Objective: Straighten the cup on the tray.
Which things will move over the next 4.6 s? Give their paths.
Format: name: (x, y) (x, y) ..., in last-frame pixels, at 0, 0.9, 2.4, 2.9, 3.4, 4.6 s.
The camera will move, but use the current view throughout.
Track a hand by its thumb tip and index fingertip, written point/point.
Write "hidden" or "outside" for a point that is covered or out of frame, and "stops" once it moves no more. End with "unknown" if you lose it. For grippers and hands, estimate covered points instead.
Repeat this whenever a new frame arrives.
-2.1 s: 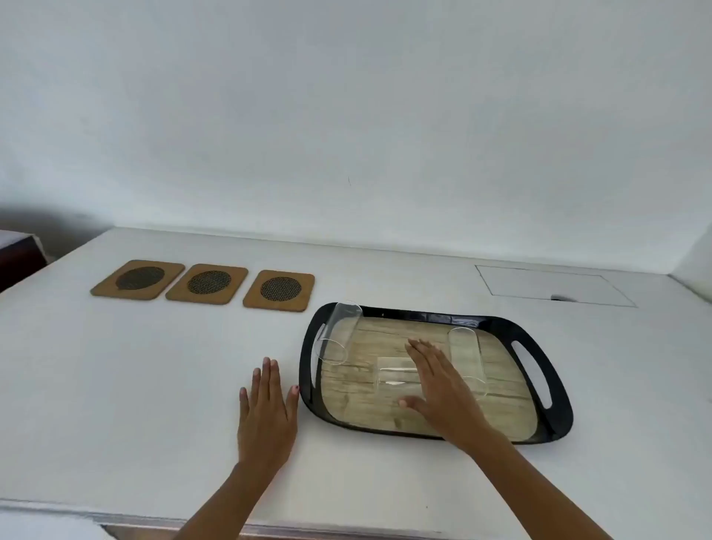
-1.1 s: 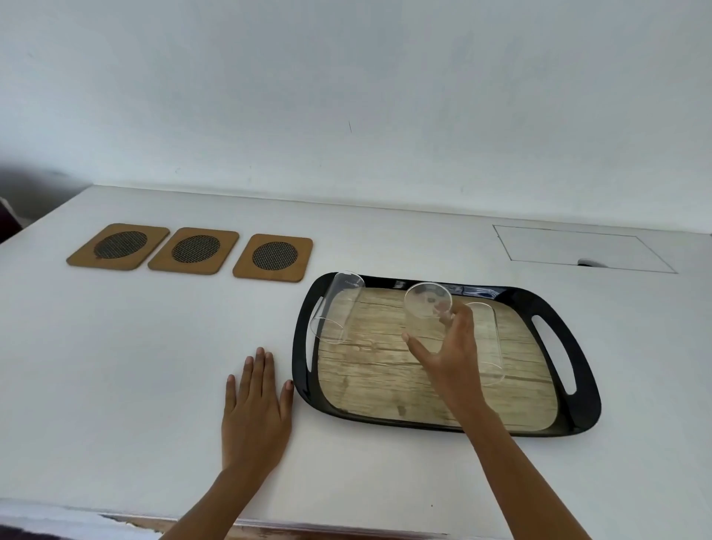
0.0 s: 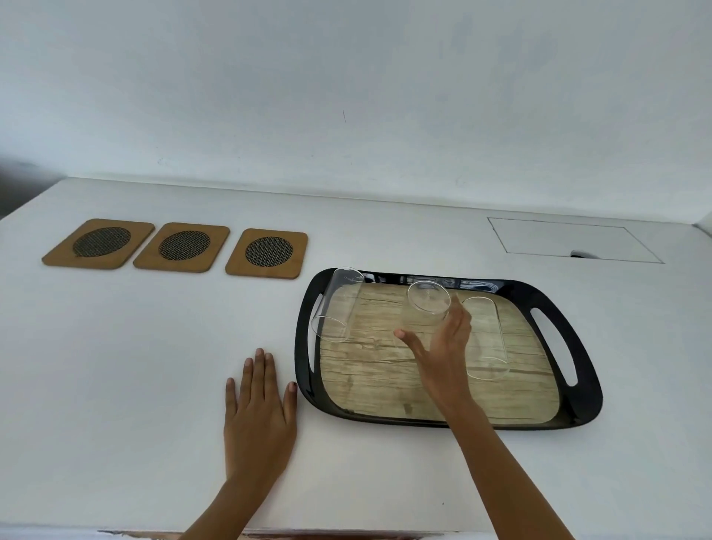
clear drinking glass: (484, 337) (485, 335) (516, 321) stops
right hand: (403, 324)/(449, 294) (465, 332)/(505, 340) (473, 329)/(525, 311) (472, 333)/(522, 313) (483, 330)/(536, 313) (327, 295)/(367, 302)

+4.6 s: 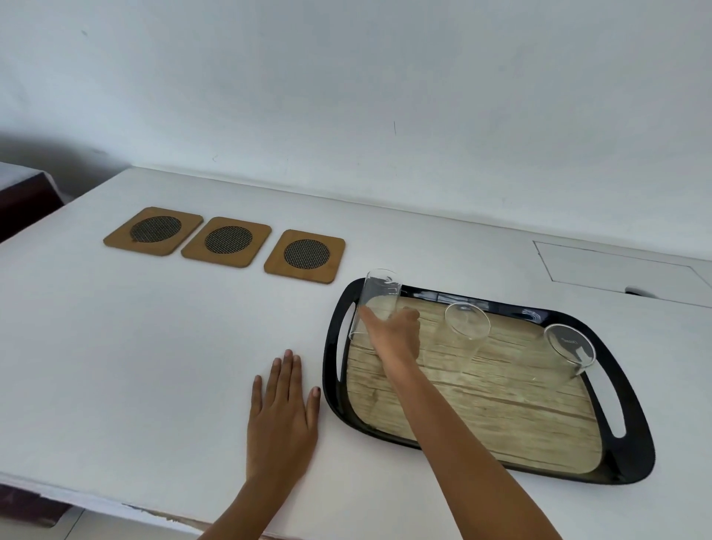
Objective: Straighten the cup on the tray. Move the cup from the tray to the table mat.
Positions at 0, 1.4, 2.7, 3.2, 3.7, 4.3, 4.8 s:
clear drinking glass: (376, 305) (388, 320) (385, 319) (386, 319) (374, 308) (306, 221) (305, 227)
left hand: (313, 391)/(293, 355) (314, 391)/(294, 355) (305, 388)/(292, 354) (243, 328)/(233, 300) (235, 319)/(233, 290) (238, 314)/(232, 284) (235, 313)/(231, 283)
right hand: (361, 305)/(400, 317) (358, 340)/(399, 311) (366, 367)/(409, 333) (358, 339)/(401, 321) (347, 318)/(386, 312) (282, 234)/(316, 223) (285, 238)/(318, 224)

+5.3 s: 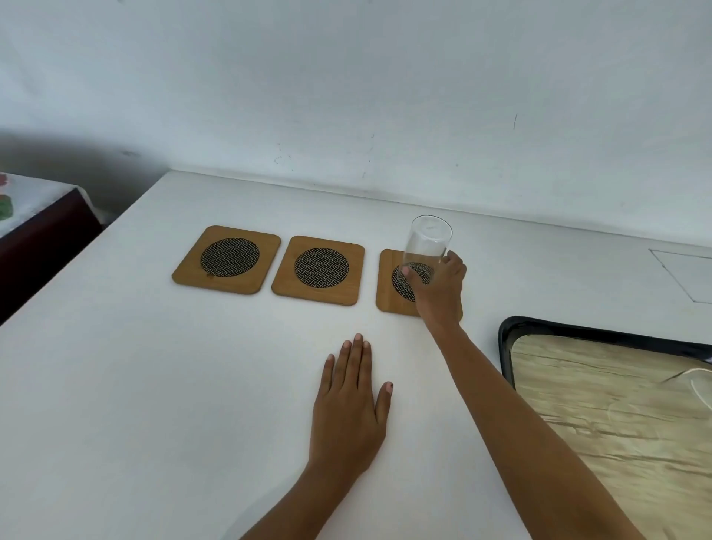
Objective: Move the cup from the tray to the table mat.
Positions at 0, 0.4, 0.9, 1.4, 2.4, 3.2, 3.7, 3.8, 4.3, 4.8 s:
clear drinking glass: (682, 395) (682, 395) (682, 395) (691, 407) (571, 358) (351, 253) (322, 235) stops
left hand: (385, 383)/(363, 338) (385, 384)/(365, 342) (390, 392)/(367, 346) (390, 395)/(366, 348) (351, 423)/(332, 375) (252, 339)/(236, 304) stops
right hand: (404, 268)/(446, 254) (493, 312)/(509, 286) outside (642, 413)/outside (534, 378)/(596, 343) (314, 263)/(366, 232) (294, 246)/(335, 222) stops

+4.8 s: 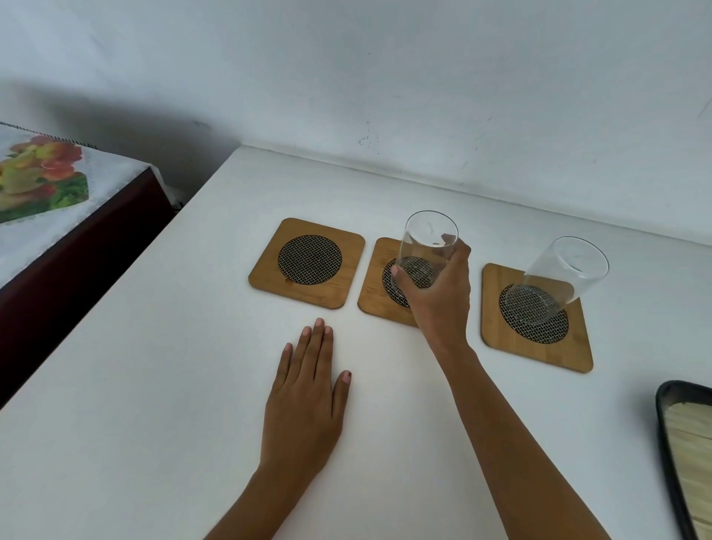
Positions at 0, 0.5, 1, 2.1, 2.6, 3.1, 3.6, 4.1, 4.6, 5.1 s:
clear drinking glass: outside outside outside outside outside outside (547, 397) (351, 294) (307, 229) (301, 230)
left hand: (343, 372)/(324, 325) (344, 373)/(324, 326) (527, 459)/(496, 390) outside/(612, 460) outside/(615, 459) (579, 526)/(544, 449) (319, 430)/(293, 379) (265, 372)/(234, 326) stops
right hand: (391, 267)/(441, 239) (447, 305)/(507, 270) outside outside outside outside (476, 421)/(552, 379) (314, 320)/(356, 287) (282, 252)/(320, 225) (277, 254)/(315, 225)

